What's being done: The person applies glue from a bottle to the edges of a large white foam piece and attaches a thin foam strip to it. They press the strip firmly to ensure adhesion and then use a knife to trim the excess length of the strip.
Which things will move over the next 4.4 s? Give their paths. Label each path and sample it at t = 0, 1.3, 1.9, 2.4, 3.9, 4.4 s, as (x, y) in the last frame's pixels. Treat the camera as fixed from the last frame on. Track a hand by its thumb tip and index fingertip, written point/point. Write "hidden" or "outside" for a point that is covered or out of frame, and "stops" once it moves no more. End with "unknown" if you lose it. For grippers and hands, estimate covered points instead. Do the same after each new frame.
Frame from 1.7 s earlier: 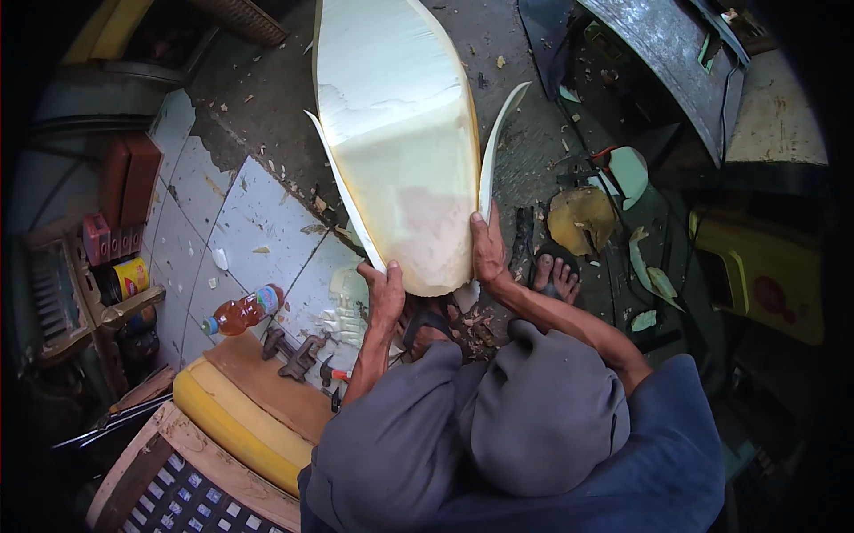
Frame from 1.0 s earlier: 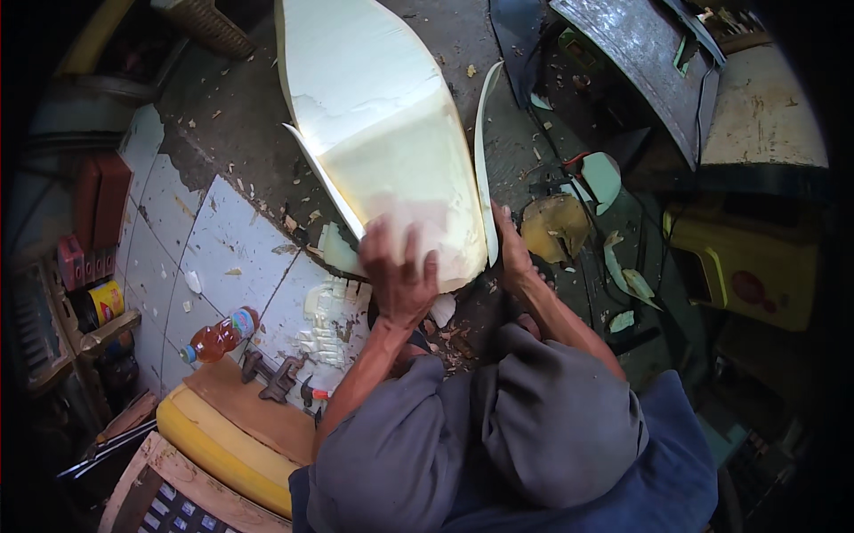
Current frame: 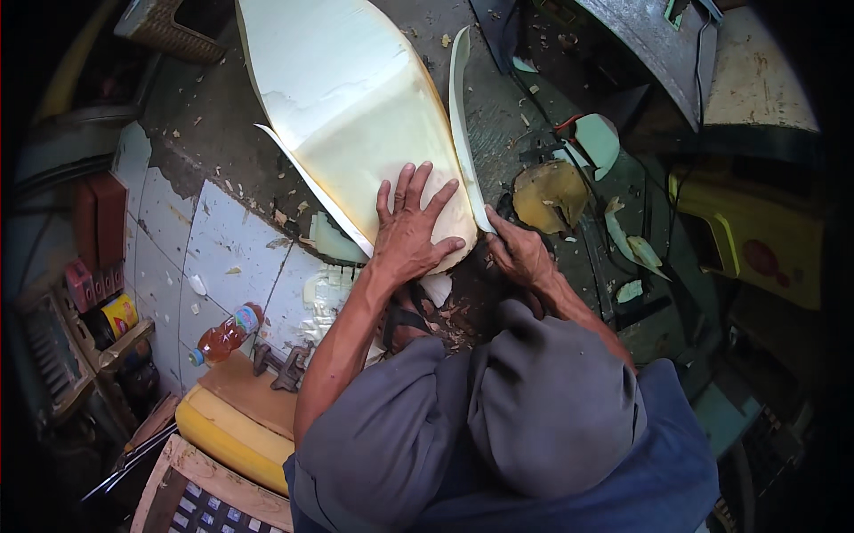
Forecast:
large white foam seat cushion: (358, 123) (354, 114) (362, 120) (368, 122) (284, 133) (268, 93)
wide white foam strip: (460, 131) (463, 122) (471, 128) (473, 115) (520, 312) (348, 179)
narrow white foam strip: (315, 189) (315, 189) (331, 199) (316, 178) hidden hidden
left hand: (458, 243)/(454, 184) (459, 224)/(460, 180) (356, 241)/(361, 226) (361, 231)/(367, 229) (509, 351)/(495, 326) (291, 197)/(282, 178)
right hand: (490, 239)/(489, 206) (489, 174)/(470, 167) (491, 160)/(459, 172) (487, 166)/(471, 181) (459, 236)/(456, 168) (456, 216)/(459, 171)

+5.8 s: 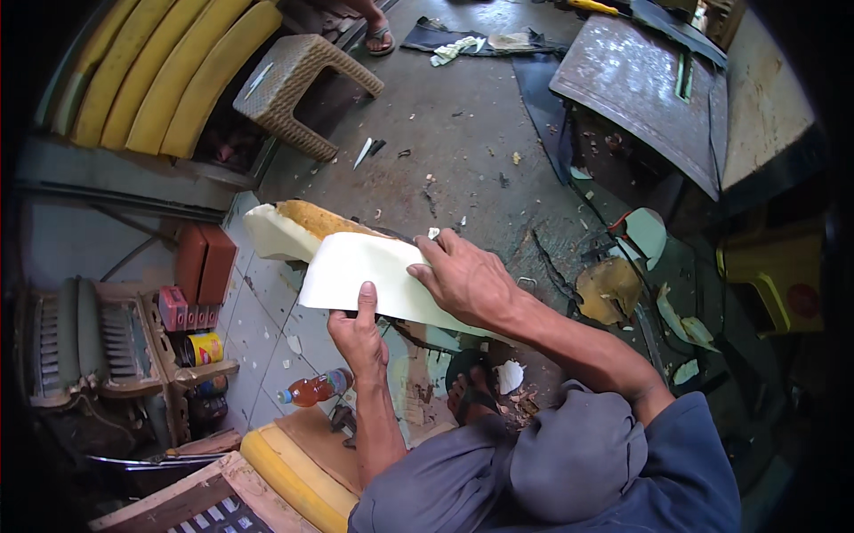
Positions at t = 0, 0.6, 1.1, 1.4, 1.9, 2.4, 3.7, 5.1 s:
large white foam seat cushion: (310, 240) (322, 251) (320, 244) (323, 247) (324, 240) (327, 237) (408, 245) (390, 251)
wide white foam strip: (387, 280) (395, 292) (402, 283) (410, 286) (417, 284) (408, 280) (462, 228) (468, 226)
left hand: (366, 282)/(357, 273) (344, 276)/(330, 276) (341, 268)/(334, 267) (349, 262)/(338, 269) (352, 256)/(340, 261) (333, 261)/(304, 265) (395, 163)/(385, 165) (389, 173)/(385, 180)
right hand: (416, 270)/(432, 253) (427, 281)/(432, 252) (436, 278)/(439, 246) (438, 279)/(439, 244) (382, 236)/(393, 192) (373, 229)/(404, 235) (526, 220)/(534, 222) (577, 228)/(562, 216)

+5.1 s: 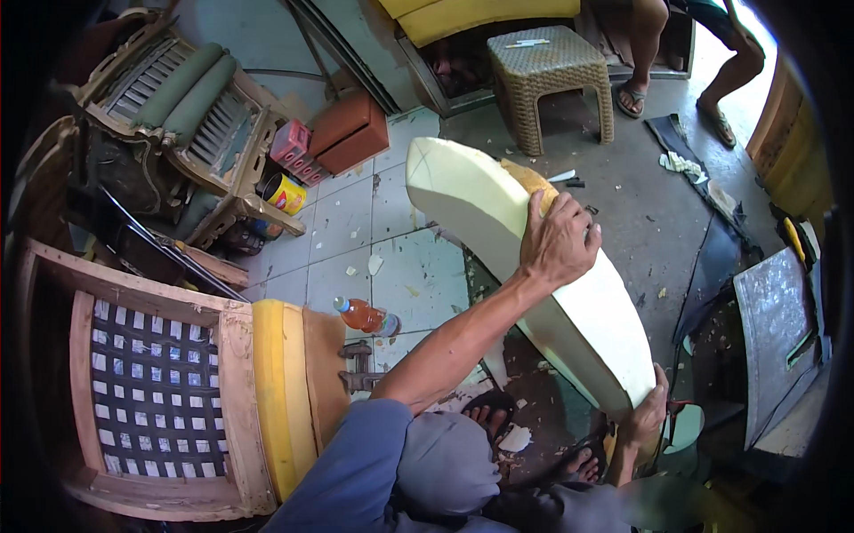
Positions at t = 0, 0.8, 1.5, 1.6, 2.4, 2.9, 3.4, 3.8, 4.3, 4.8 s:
large white foam seat cushion: (527, 273) (613, 297) (614, 291) (614, 291) (619, 296) (623, 280) (620, 295) (617, 300) (614, 299) (571, 295)
wide white foam strip: (600, 313) (637, 368) (653, 346) (653, 347) (645, 369) (652, 358) (649, 367) (652, 362) (651, 359) (631, 268)
narrow white foam strip: hidden (547, 325) (549, 307) (550, 306) (553, 344) (564, 335) (554, 333) (552, 328) (553, 332) (560, 357)
left hand: (597, 230)/(586, 229) (535, 293)/(521, 271) (570, 338)/(549, 299) (571, 339)/(550, 300) (582, 308)/(567, 272) (582, 306)/(573, 274) (567, 345)/(552, 312) (560, 362)/(542, 329) (536, 332)/(550, 332) (547, 358)/(567, 365)
right hand: (663, 385)/(658, 366) (626, 405)/(644, 398) (622, 366)/(654, 359) (621, 366)/(654, 360) (643, 322)/(676, 314) (642, 320)/(679, 303) (629, 366)/(660, 362) (616, 388)/(646, 385) (617, 374)/(650, 363) (635, 309)/(662, 269)

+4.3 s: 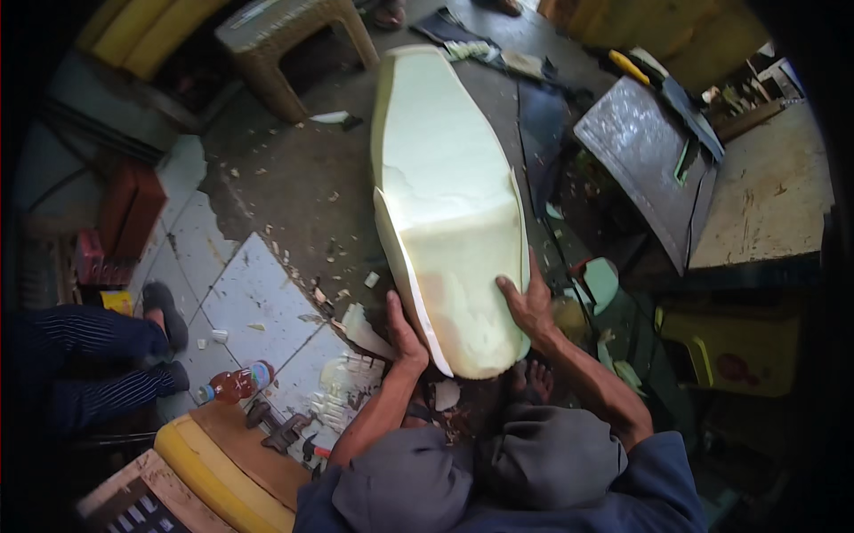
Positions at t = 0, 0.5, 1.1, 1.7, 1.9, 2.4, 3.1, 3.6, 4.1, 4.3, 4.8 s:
large white foam seat cushion: (448, 213) (401, 237) (409, 205) (408, 205) (404, 201) (391, 201) (391, 199) (389, 200) (383, 201) stops
wide white foam strip: (523, 247) (449, 175) (465, 140) (467, 141) (460, 136) (437, 145) (437, 147) (441, 148) (438, 149) (431, 146) (431, 147)
narrow white foam strip: (407, 280) (430, 300) (461, 242) (481, 237) (479, 230) (441, 244) (448, 245) (457, 244) (455, 245) (442, 245) (439, 248)
long-bladed knife: hidden hidden (577, 375) (577, 397) (578, 392) (573, 402) (512, 220) (531, 249) (509, 252) (492, 241) (489, 220)
left hand: (390, 292)/(405, 280) (417, 310)/(442, 301) (420, 282)/(421, 283) (442, 248)/(441, 235) (435, 235)/(430, 228) (391, 249)/(386, 239) (422, 258)/(430, 219) (438, 244)/(441, 214) (440, 258)/(438, 209) (415, 268)/(414, 209) (418, 268)/(418, 209)
right hand: (497, 281)/(525, 249) (475, 215)/(483, 161) (584, 408)/(592, 399) (579, 449)/(590, 440) (578, 452)/(588, 443) (575, 460)/(584, 452) (527, 319)/(548, 294) (540, 338)/(557, 320) (526, 333)/(519, 326) (505, 319)/(496, 324) (507, 305)/(495, 312)

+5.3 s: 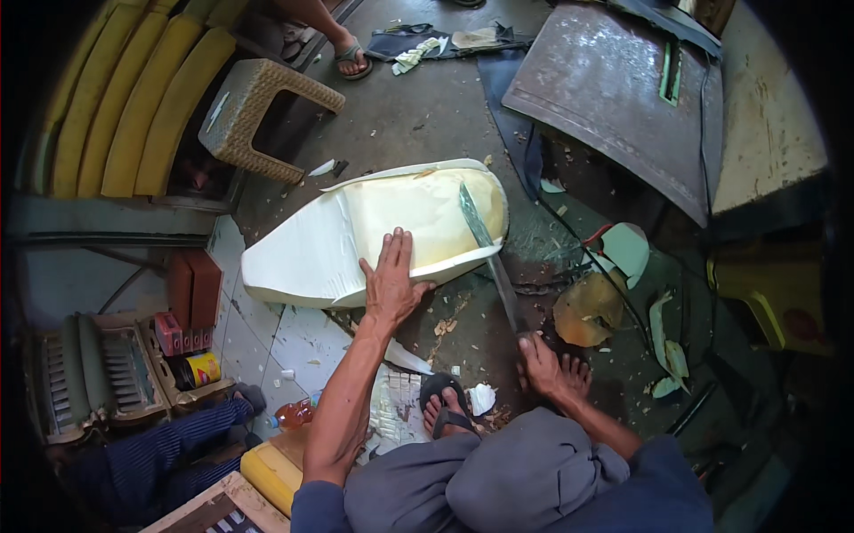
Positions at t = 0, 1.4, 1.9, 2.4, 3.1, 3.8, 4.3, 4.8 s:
large white foam seat cushion: (374, 236) (367, 238) (364, 239) (363, 242) (353, 248) (359, 244) (352, 248) (363, 240)
narrow white foam strip: (443, 265) (433, 262) (418, 259) (432, 287) (422, 270) (431, 263) (418, 253) (590, 322)
long-bladed knife: (494, 264) (408, 265) (369, 261) (381, 282) (367, 281) (379, 281) (331, 255) (566, 260)
left hand: (427, 287)/(405, 233) (381, 297)/(354, 260) (359, 299)/(340, 274) (346, 297)/(342, 286) (347, 295)/(344, 288) (357, 291)/(350, 285) (361, 295)/(354, 296) (388, 288)/(367, 264)
right hand: (516, 322)/(515, 331) (456, 328)/(459, 326) (420, 318)/(427, 316) (435, 351)/(445, 339) (408, 340)/(421, 336) (419, 344)/(431, 339) (373, 316)/(384, 312) (551, 344)/(551, 334)

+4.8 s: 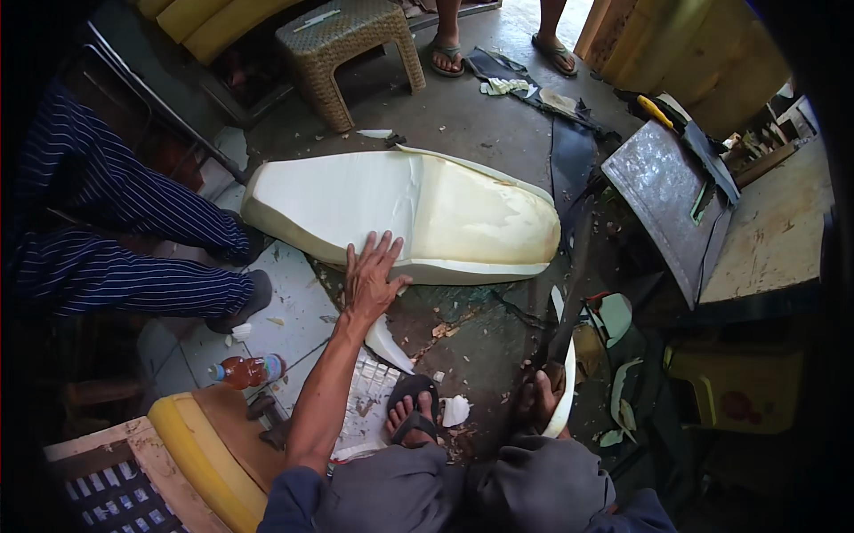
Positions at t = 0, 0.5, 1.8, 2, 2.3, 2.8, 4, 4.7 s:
large white foam seat cushion: (403, 216) (402, 214) (465, 269) (450, 211) (440, 193) (439, 194) (430, 190) (427, 192)
wide white foam strip: (480, 169) (472, 166) (531, 294) (439, 294) (424, 263) (424, 261) (409, 251) (409, 251)
narrow white foam strip: (566, 366) (583, 331) stops
long-bladed knife: (571, 306) (507, 150) (524, 274) (468, 271) (474, 269) (466, 271) (416, 233) (412, 222)
left hand: (405, 273)/(397, 240) (403, 278)/(399, 242) (418, 302)/(390, 285) (374, 237)/(348, 220) (398, 280)/(389, 253) (383, 281)/(384, 262) (401, 221)/(390, 197) (403, 219)/(391, 196)
right hand: (537, 374)/(536, 367) (538, 224)/(546, 204) (520, 380)/(522, 361) (492, 363)/(499, 357) (497, 346)/(504, 357) (496, 344)/(504, 352) (448, 319)/(457, 284) (446, 303)/(450, 269)

